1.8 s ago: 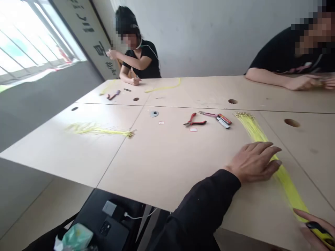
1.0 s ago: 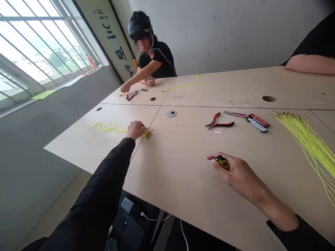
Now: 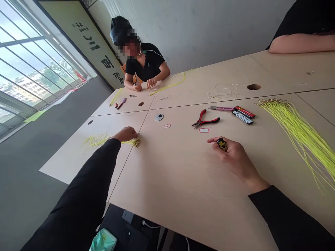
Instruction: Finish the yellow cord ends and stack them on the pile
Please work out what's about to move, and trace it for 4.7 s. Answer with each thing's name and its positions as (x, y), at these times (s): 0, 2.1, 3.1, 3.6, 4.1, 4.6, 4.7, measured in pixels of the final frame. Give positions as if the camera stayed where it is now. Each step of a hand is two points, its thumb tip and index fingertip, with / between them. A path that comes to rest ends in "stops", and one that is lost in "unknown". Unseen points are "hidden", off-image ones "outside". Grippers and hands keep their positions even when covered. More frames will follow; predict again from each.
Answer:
yellow and black lighter: (222, 144) (234, 136) (231, 138) stops
left hand: (136, 137)/(133, 138) (215, 140)/(216, 142) (213, 140)/(213, 142) stops
right hand: (211, 143)/(208, 144) (218, 132)/(220, 136) (216, 135)/(221, 142) (216, 136)/(221, 143) (215, 136)/(221, 143) (215, 135)/(218, 141) (220, 132)/(218, 139)

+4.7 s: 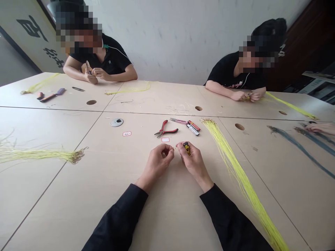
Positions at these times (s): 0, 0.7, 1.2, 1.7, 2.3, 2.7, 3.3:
yellow and black lighter: (186, 148) (180, 153) (183, 152) (184, 150) stops
right hand: (180, 144)/(178, 150) (179, 145)/(185, 160) (182, 143)/(184, 158) (175, 150)/(177, 155) (177, 148)/(179, 154) (178, 146)/(183, 154) (176, 148)/(179, 155)

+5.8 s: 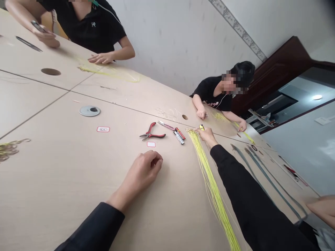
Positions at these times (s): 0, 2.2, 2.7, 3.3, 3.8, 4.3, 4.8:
yellow and black lighter: hidden hidden hidden (244, 225) (201, 215) (198, 210) (201, 209)
left hand: (160, 160)/(161, 165) (15, 147)/(9, 148) (20, 146)/(10, 149) (13, 125)/(19, 119) outside/(6, 101) outside (90, 75)/(100, 69)

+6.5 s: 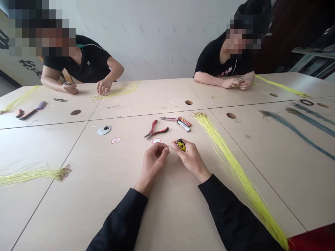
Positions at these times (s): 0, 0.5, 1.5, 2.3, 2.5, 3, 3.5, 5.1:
yellow and black lighter: (181, 145) (181, 146) (180, 147) (180, 146) (178, 148) (174, 150) hidden hidden
thin yellow cord: (131, 155) (132, 154) (127, 155) (126, 156) (126, 156) (127, 156) (126, 157) (260, 142)
left hand: (169, 148)/(169, 149) (170, 149)/(170, 152) (171, 150)/(170, 153) (171, 148)/(171, 152) (169, 146)/(170, 151) (171, 148)/(172, 152) (171, 150)/(170, 154) (183, 161)/(187, 161)
right hand: (172, 144)/(172, 148) (171, 145)/(172, 151) (170, 146)/(171, 150) (171, 144)/(171, 148) (176, 139)/(176, 154) (174, 144)/(179, 158) (173, 143)/(171, 149) outside

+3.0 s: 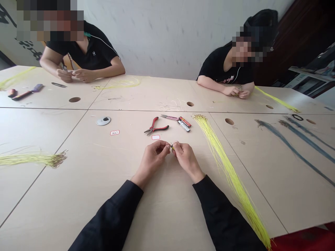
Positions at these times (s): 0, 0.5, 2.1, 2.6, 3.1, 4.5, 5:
yellow and black lighter: (173, 148) hidden hidden hidden hidden (278, 200) (265, 219)
thin yellow cord: (126, 149) (125, 149) (258, 145) hidden hidden (245, 181) hidden
left hand: (170, 145)/(171, 149) (170, 147)/(168, 151) (182, 159)/(185, 159) (177, 156)/(179, 161) (176, 156)/(178, 162) (178, 155)/(180, 159) (177, 157)/(179, 158)
right hand: (173, 141)/(177, 156) (173, 140)/(171, 146) outside unknown

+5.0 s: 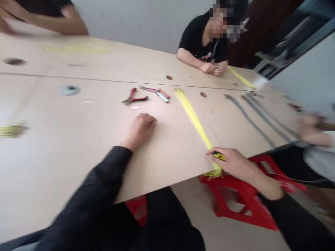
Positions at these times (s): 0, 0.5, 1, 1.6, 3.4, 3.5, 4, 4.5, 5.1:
yellow and black lighter: (219, 155) (184, 137) (149, 119) (148, 120) hidden hidden (161, 112) (157, 112) (157, 113)
thin yellow cord: hidden hidden hidden outside hidden hidden (135, 117) (146, 111) (147, 112)
left hand: (156, 122)/(159, 124) (97, 119)/(102, 114) (21, 126)/(21, 128) (2, 112)/(2, 113) outside outside (96, 100)/(101, 97) (145, 113)/(145, 117) (146, 112)/(146, 116)

